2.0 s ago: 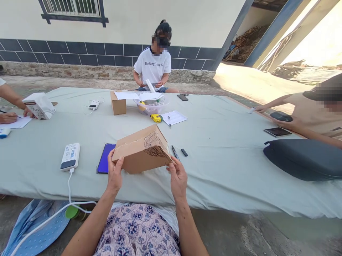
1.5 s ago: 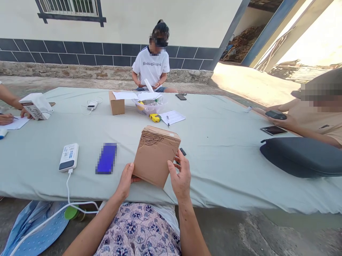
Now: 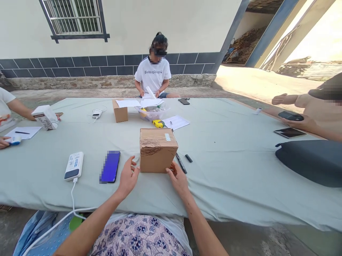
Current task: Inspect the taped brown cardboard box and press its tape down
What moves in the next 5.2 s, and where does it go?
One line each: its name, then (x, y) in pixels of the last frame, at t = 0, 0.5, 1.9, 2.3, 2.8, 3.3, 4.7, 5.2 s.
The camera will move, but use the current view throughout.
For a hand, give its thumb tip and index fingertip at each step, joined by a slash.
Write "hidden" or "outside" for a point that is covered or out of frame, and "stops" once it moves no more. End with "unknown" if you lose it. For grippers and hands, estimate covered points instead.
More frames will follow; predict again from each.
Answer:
taped brown cardboard box: (158, 150) (158, 145) (159, 154) (156, 153) (155, 153) (155, 151) (155, 156) (155, 163)
left hand: (138, 165)/(135, 156) (164, 155)/(166, 144) (139, 162)/(138, 162) (137, 152)/(134, 148) (144, 151)/(133, 145) (150, 152)/(134, 145) (140, 164)/(130, 154) (136, 146)/(136, 148)
right hand: (167, 167)/(167, 159) (166, 169)/(166, 160) (176, 164)/(179, 156) (173, 162)/(176, 155) (163, 155)/(175, 153) (168, 154)/(174, 152) (175, 146)/(172, 145) (178, 153)/(173, 149)

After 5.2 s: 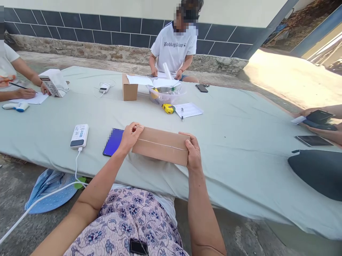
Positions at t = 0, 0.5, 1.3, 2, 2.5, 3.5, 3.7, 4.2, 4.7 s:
taped brown cardboard box: (160, 146) (155, 144) (155, 147) (160, 148) (159, 150) (160, 149) (167, 150) (165, 146) (163, 143)
left hand: (142, 126)/(142, 129) (142, 124)/(140, 130) (147, 130)/(140, 131) (145, 130)/(140, 131) (142, 132)/(138, 133) (138, 131)/(136, 128) (146, 133)/(148, 133) (154, 135)/(151, 124) (150, 129)/(148, 122)
right hand: (186, 139)/(181, 135) (174, 134)/(172, 124) (161, 130)/(168, 136) (187, 133)/(180, 133) (189, 138)/(177, 137) (192, 143)/(186, 141) (191, 142)/(187, 141) (188, 136)/(183, 136) (185, 142)/(181, 134)

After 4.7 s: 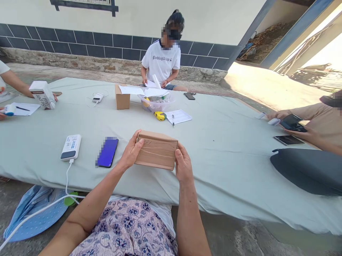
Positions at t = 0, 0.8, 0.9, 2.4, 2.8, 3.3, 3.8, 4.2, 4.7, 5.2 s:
taped brown cardboard box: (156, 150) (144, 144) (144, 144) (150, 168) (152, 169) (148, 149) (144, 147) (158, 154) (156, 151) (154, 151)
left hand: (143, 138)/(141, 130) (118, 140)/(126, 139) (117, 141)/(125, 139) (122, 150)/(128, 141) (122, 146)/(128, 141) (120, 142)/(128, 141) (127, 139)/(127, 132) (145, 153)/(140, 136) (155, 169)/(150, 145) (156, 170)/(151, 147)
right hand: (176, 149)/(172, 141) (160, 157)/(163, 145) (163, 155)/(166, 145) (177, 157)/(185, 148) (187, 156)/(180, 153) (178, 157)/(176, 149) (172, 155)/(180, 144) (164, 151)/(178, 142) (163, 154)/(177, 146) (164, 153)/(174, 147)

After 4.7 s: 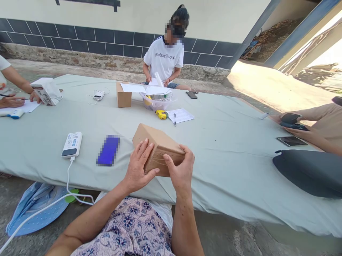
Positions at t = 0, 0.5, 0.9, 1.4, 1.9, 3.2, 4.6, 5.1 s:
taped brown cardboard box: (158, 150) (155, 150) (154, 148) (153, 147) (154, 147) (153, 146) (152, 142) (152, 143)
black marker pen: hidden hidden hidden (179, 152) (194, 153) (187, 170) (183, 158) (183, 158)
left hand: (156, 168)/(152, 144) (157, 169)/(153, 146) (152, 164)/(148, 142) (146, 158)/(138, 136) (147, 159)/(141, 137) (148, 160)/(139, 137) (137, 161)/(137, 148) (138, 161)/(137, 149)
right hand: (165, 154)/(179, 146) (166, 152)/(176, 146) (172, 150)/(177, 142) (179, 159)/(176, 155) (183, 155)/(194, 150) (181, 173)/(178, 165) (167, 163)/(166, 154) (164, 167)/(166, 159)

